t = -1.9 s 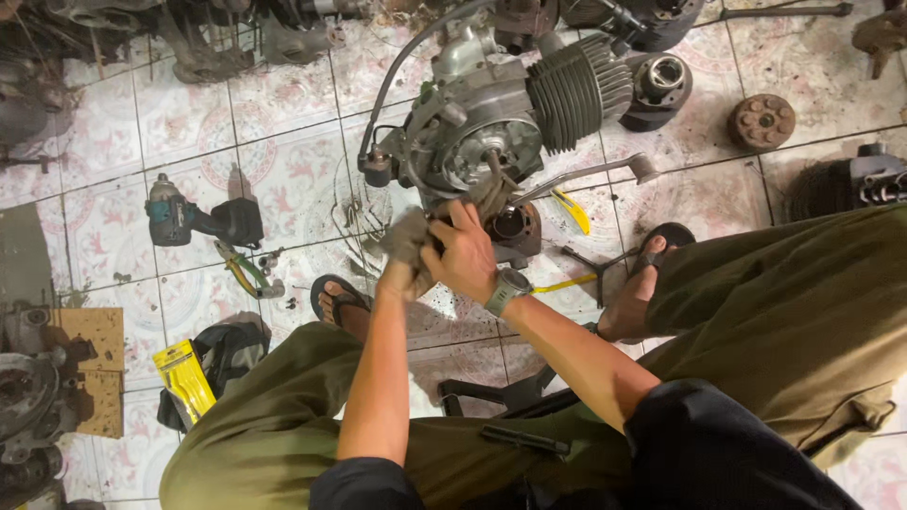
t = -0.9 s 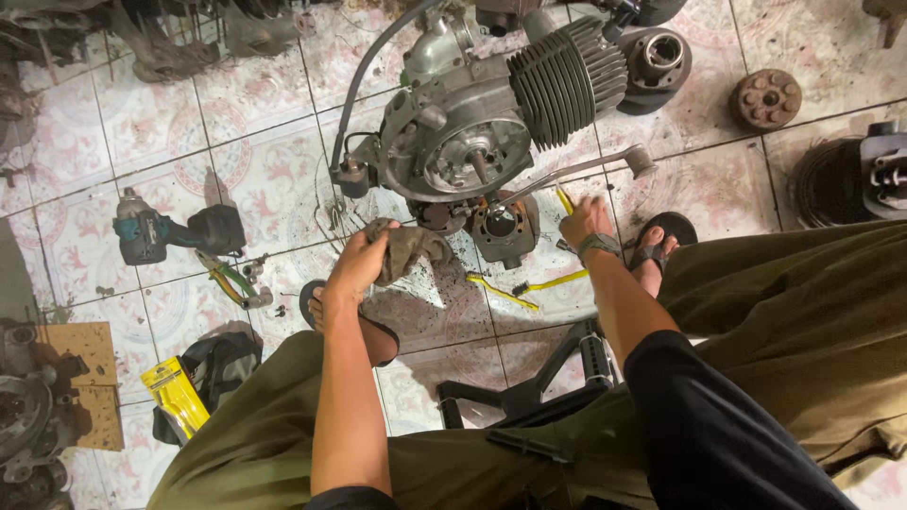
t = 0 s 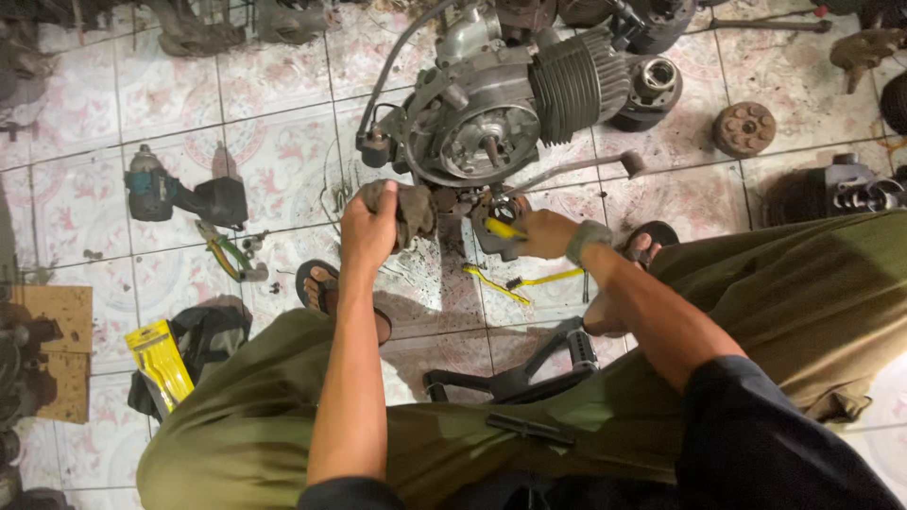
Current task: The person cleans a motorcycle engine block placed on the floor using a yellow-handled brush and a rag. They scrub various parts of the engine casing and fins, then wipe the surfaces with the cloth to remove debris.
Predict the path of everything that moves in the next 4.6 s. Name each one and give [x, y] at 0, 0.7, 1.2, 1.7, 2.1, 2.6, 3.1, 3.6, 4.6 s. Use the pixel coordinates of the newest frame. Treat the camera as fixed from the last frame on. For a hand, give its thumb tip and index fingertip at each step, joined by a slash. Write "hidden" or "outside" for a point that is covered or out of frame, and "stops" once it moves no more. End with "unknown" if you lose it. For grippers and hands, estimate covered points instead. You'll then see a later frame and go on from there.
dirty brown rag: [407, 213] [383, 246] [401, 247] [404, 244] [406, 237] [414, 270] [397, 255] [320, 256] [432, 204]
yellow and grey utility knife: [503, 229] [456, 239] [458, 217] [462, 195] [478, 174] [426, 223] [422, 225] [432, 226] [448, 175]
left hand: [405, 195]/[409, 211] [377, 227]/[377, 245] [368, 253]/[383, 241] [378, 261]/[387, 226] [401, 274]/[393, 207] [400, 266]/[393, 228] [396, 282]/[379, 225] [314, 257]/[273, 238] [467, 236]/[442, 207]
right hand: [510, 252]/[507, 244] [476, 256]/[468, 254] [469, 243]/[461, 232] [473, 226]/[459, 209] [477, 214]/[468, 202] [430, 255]/[426, 234] [412, 254]/[412, 241] [434, 253]/[444, 249] [457, 177]/[428, 199]

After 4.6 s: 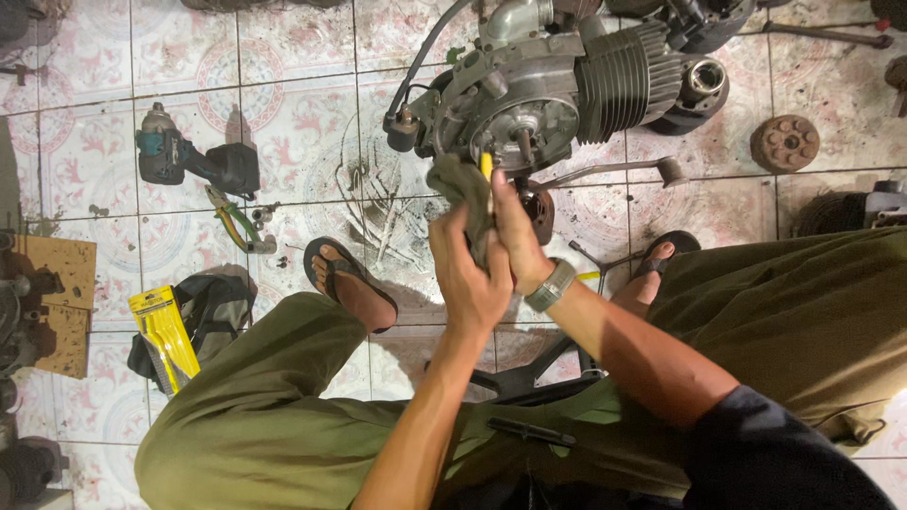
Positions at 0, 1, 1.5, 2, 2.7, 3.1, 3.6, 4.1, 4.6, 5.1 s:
dirty brown rag: [463, 195] [421, 217] [415, 234] [411, 238] [412, 238] [414, 240] [415, 231] [415, 241] [416, 236] [423, 223]
yellow and grey utility knife: [486, 167] [484, 159] [471, 132] [466, 133] [461, 138] [462, 138] [463, 132] [463, 139] [466, 143] [455, 169]
left hand: [497, 233]/[473, 200] [406, 199]/[410, 220] [398, 205]/[401, 217] [395, 198]/[380, 215] [394, 199]/[395, 215] [395, 198]/[398, 220] [399, 200]/[400, 224] [398, 199]/[388, 214] [399, 204]/[401, 218] [414, 196]/[406, 201]
right hand: [493, 169]/[456, 187] [499, 171]/[495, 147] [480, 145]/[491, 142] [482, 133]/[487, 143] [481, 132]/[481, 147] [478, 137]/[484, 145] [479, 133]/[482, 139] [481, 130]/[483, 143] [480, 154]/[484, 157] [460, 186]/[468, 177]

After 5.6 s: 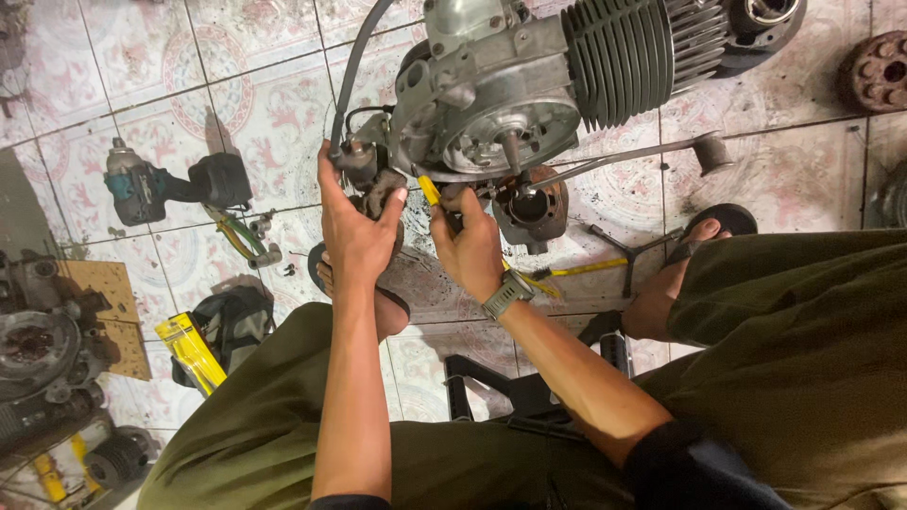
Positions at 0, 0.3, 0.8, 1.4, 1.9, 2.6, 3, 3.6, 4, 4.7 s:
yellow and grey utility knife: [429, 191] [432, 191] [428, 189] [422, 186] [416, 184] [416, 180] [414, 176] [418, 180] [421, 176] [425, 175]
left hand: [403, 193]/[323, 146] [422, 193]/[326, 151] [426, 200]/[324, 152] [422, 191]/[327, 150] [411, 189]/[339, 172] [402, 194]/[323, 179] [404, 191]/[325, 175] [407, 193]/[324, 174] [406, 194]/[316, 179] [423, 187]/[323, 178]

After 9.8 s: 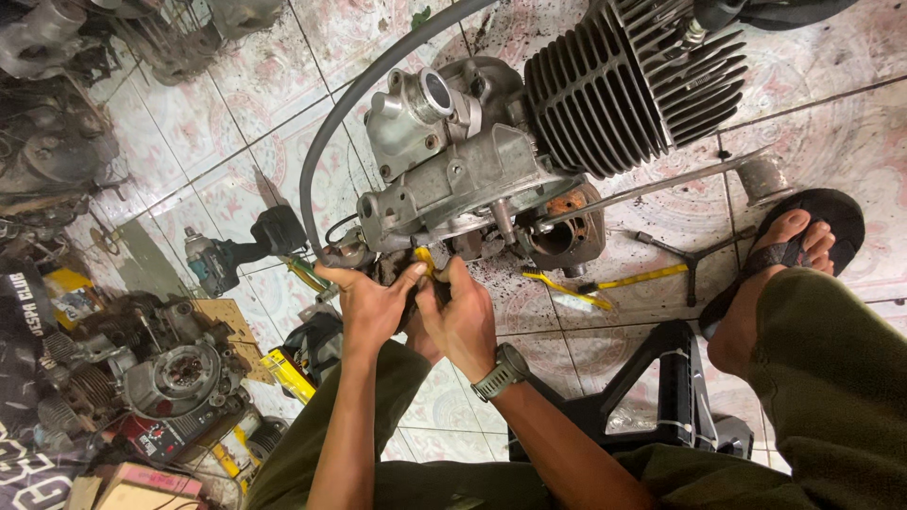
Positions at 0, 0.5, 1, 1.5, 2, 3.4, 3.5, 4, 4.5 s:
dirty brown rag: [393, 266] [391, 266] [389, 270] [388, 270] [386, 271] [397, 293] [397, 291] [389, 280] [386, 271]
left hand: [422, 276]/[327, 267] [420, 275]/[330, 267] [410, 267]/[323, 262] [411, 271]/[328, 266] [405, 268]/[320, 259] [418, 269]/[335, 253] [415, 267]/[335, 253] [397, 261]/[341, 251] [396, 279]/[337, 256]
right hand: [427, 285]/[439, 284] [426, 285]/[436, 286] [424, 285]/[434, 286] [424, 283]/[434, 285] [421, 287]/[437, 267] [435, 274]/[430, 266] [436, 274]/[428, 266] [428, 279]/[424, 271] [444, 282]/[449, 265]

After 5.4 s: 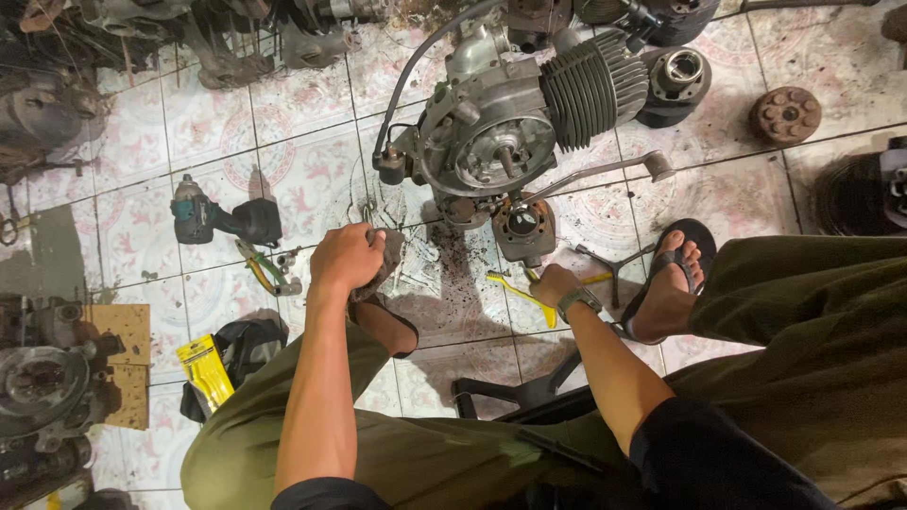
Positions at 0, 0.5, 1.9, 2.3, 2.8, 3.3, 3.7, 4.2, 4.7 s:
dirty brown rag: [380, 264] [408, 251] [365, 238] [365, 232] [339, 219] [340, 209] [339, 198] [337, 200] [345, 201]
yellow and grey utility knife: [540, 293] [577, 327] [520, 324] stops
yellow-handled brush: [512, 286] [512, 286] [475, 275] [483, 253] [490, 209] [536, 208] [475, 204] [479, 198] [496, 203]
left hand: [381, 233]/[373, 244] [409, 236]/[399, 238] [357, 234]/[350, 235] [347, 224]/[345, 225] [321, 211]/[319, 215] [321, 203]/[320, 211] [326, 192]/[318, 200] [327, 195]/[313, 205] [334, 195]/[318, 206]
right hand: [525, 285]/[542, 288] [549, 306]/[574, 298] [487, 274]/[498, 276] [501, 250]/[514, 256] [498, 225]/[506, 218] [540, 221]/[547, 220] [497, 223]/[499, 216] [507, 210]/[504, 204] [510, 212]/[516, 210]

